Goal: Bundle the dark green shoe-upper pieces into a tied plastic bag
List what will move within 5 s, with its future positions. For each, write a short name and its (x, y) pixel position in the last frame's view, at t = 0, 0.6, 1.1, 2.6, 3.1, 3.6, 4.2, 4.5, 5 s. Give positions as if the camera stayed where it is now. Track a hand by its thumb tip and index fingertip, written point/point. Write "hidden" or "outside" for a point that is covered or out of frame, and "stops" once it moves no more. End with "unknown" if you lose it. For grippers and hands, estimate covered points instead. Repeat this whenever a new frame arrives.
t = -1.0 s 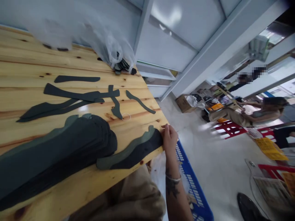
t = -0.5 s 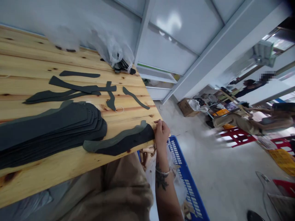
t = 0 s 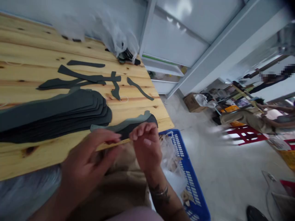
right hand: (145, 138)/(149, 132) (143, 150)/(143, 147) (137, 153)/(140, 149) (146, 150)/(142, 148) (145, 150)/(141, 149) (130, 151)/(127, 145) (130, 148)/(132, 147) (140, 141)/(141, 142) (139, 143)/(135, 139)

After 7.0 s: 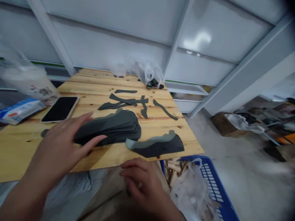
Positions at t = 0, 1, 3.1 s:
large stack of dark green shoe-upper pieces: (99, 128) (99, 130) (133, 111)
left hand: (98, 136)/(90, 114) (110, 118)/(108, 119) (149, 104)/(146, 97)
right hand: (127, 179)/(120, 175) (123, 166)/(126, 147) (149, 102)/(145, 101)

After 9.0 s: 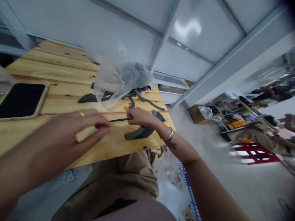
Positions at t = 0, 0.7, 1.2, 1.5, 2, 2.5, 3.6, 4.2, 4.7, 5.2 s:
small stack of wavy green and black pieces: (145, 129) (145, 129) (145, 129) (145, 129) (145, 129) (145, 129) (144, 141) (133, 142) stops
clear plastic bag: (118, 74) (118, 74) (118, 74) (118, 74) (118, 74) (118, 74) (118, 74) (122, 63) (128, 70) (128, 70)
long curved dark green strip: (119, 120) (159, 136) (157, 140) (146, 137) (148, 138) (157, 141) hidden (39, 146) stops
dark green strip with a flared end: hidden hidden hidden hidden hidden hidden hidden (109, 93) (107, 91) (105, 106)
right hand: (132, 121)/(132, 120) (159, 133)/(159, 132) (146, 138)/(145, 143) (139, 135)/(140, 144) (137, 139)/(139, 145) (151, 139)/(151, 139) (124, 152)/(121, 146) (111, 85)/(111, 83) (119, 91)/(122, 92) (118, 97)/(116, 98)

